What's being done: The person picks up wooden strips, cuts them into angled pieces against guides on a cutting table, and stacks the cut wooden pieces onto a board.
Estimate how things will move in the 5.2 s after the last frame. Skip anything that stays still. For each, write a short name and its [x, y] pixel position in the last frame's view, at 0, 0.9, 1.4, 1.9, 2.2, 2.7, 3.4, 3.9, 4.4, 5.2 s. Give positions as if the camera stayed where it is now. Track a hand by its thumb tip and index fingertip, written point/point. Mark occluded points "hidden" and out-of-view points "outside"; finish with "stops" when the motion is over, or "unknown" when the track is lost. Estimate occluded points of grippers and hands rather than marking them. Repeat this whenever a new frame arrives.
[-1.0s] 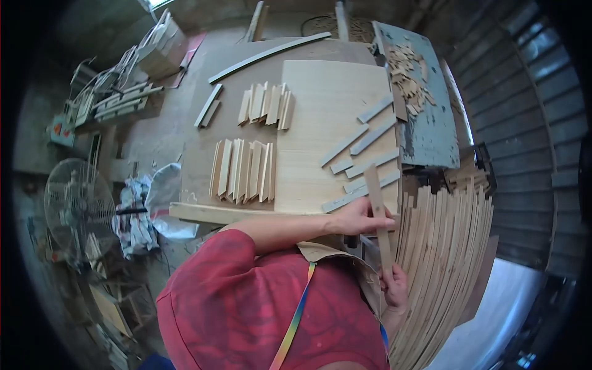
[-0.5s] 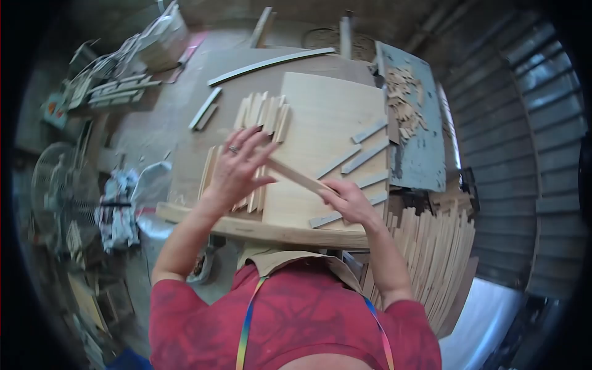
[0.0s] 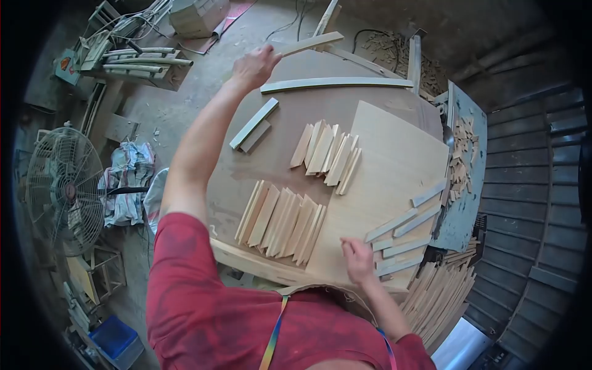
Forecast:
short wooden strip: [303, 44] [304, 64] stops
long wooden strip: [335, 82] [335, 82] [383, 48] [491, 241] [475, 246] [457, 219] [453, 219] [447, 212] [467, 203] [470, 179]
pile of small wood offcuts: [462, 157] [462, 157] [462, 157] [462, 157] [462, 157] [462, 157] [462, 157] [463, 161] [474, 163] [475, 155]
left hand: [279, 58]/[266, 56] [296, 74]/[293, 64] [299, 94]/[295, 91] [441, 292]/[442, 288] [399, 272]/[402, 263] [357, 266]/[358, 256] stops
right hand: [345, 244]/[344, 239] [344, 265]/[350, 264] [357, 263]/[361, 263] [458, 290]/[458, 281] [455, 290]/[460, 279] [444, 265]/[454, 252] [442, 265]/[452, 254] [438, 260]/[448, 250] [459, 247]/[467, 237] [464, 220]/[470, 208]

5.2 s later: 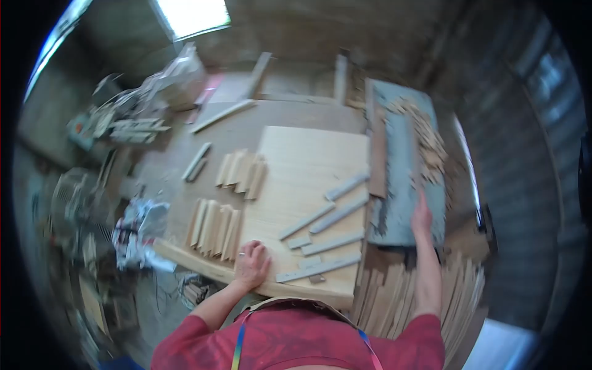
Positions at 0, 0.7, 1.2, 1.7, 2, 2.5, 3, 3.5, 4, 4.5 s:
long wooden strip: [416, 162] [400, 153] [440, 130] [434, 158] [441, 138] [402, 152] [415, 120] [454, 138] [258, 159] [225, 113]
pile of small wood offcuts: [426, 139] [425, 146] [446, 141] hidden hidden hidden hidden hidden hidden hidden
left hand: [270, 261]/[265, 250] [270, 258]/[266, 245] [271, 257]/[267, 244] [271, 258]/[267, 245] [272, 258]/[268, 244] [270, 256]/[267, 242] [270, 256]/[266, 242] [265, 256]/[260, 242] [252, 236]/[254, 231] [207, 146]/[203, 145]
right hand: [418, 206]/[421, 190] [406, 193]/[408, 181] [444, 159]/[446, 151] [442, 201]/[443, 191] [446, 182]/[448, 172] [416, 190]/[416, 180] [427, 147]/[427, 141] [450, 170]/[455, 160] [256, 195]/[261, 184] [238, 206]/[238, 198]

